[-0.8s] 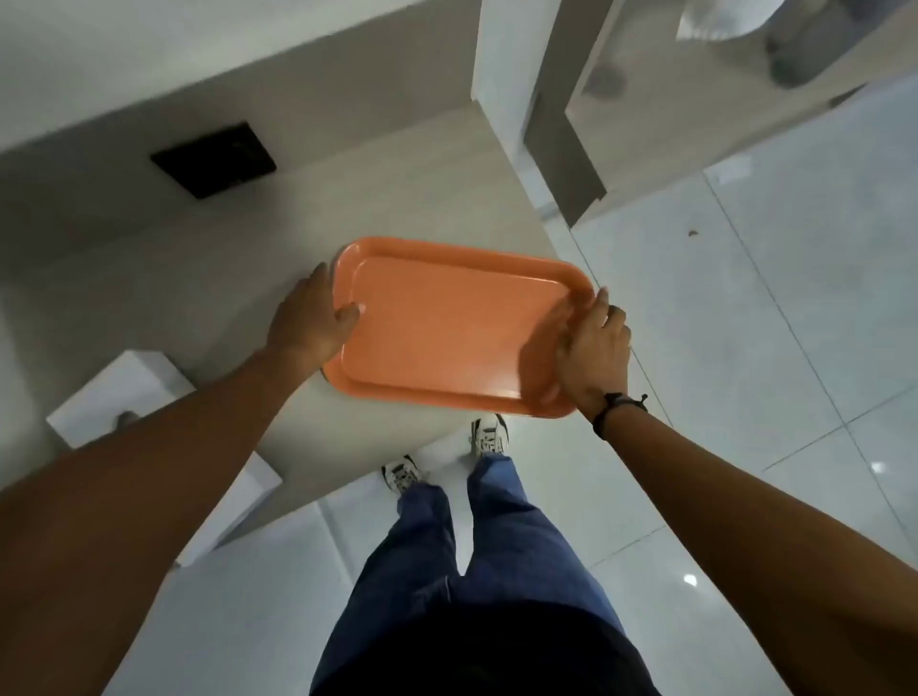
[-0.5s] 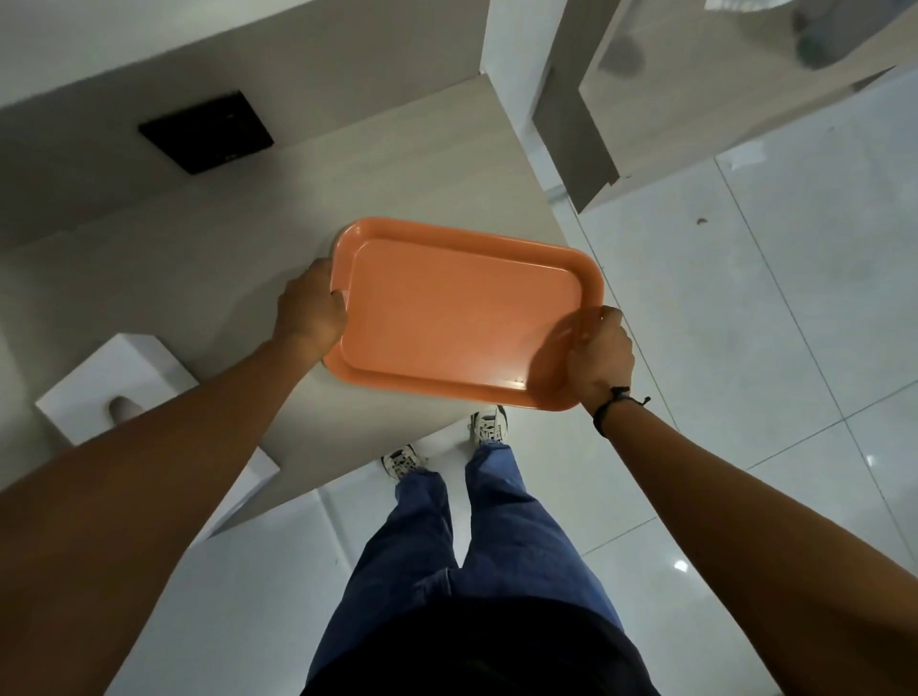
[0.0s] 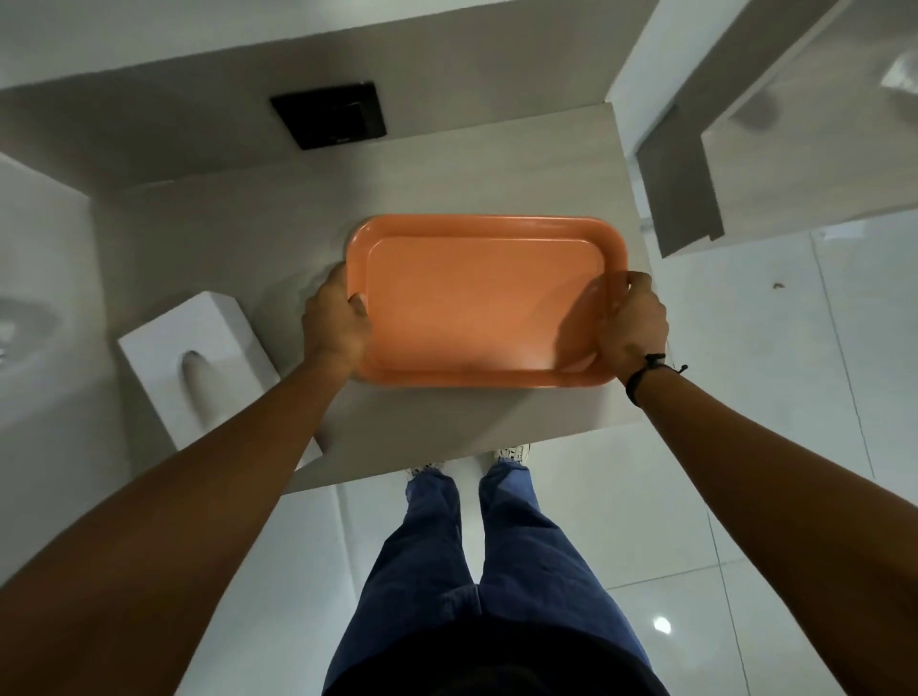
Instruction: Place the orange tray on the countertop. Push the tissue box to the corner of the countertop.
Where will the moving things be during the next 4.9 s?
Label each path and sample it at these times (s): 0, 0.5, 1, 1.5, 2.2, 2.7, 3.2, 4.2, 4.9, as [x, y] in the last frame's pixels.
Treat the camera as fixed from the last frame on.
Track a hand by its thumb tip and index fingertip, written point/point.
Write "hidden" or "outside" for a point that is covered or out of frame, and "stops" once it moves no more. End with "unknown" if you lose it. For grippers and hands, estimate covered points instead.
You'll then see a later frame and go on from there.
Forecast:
orange tray: [486, 301] [439, 267] [436, 263] [432, 249] [417, 210] [404, 217] stops
white tissue box: [212, 387] [212, 387] [212, 387] [212, 387] [212, 387] [212, 387] [179, 387] [109, 267] [100, 263]
left hand: [347, 300]/[352, 271] [302, 281]/[294, 255] [379, 351]/[348, 310] [419, 388]/[365, 338] [418, 350]/[353, 299] [288, 406]/[167, 415] [275, 404]/[164, 407] [193, 299]/[81, 271] [194, 348]/[131, 334]
right hand: [619, 290]/[623, 286] [570, 238]/[571, 228] [525, 317]/[536, 274] [515, 362]/[527, 313] [496, 324]/[511, 269] [326, 413]/[310, 354] [328, 420]/[309, 353] [308, 414]/[295, 349] [162, 289]/[189, 262]

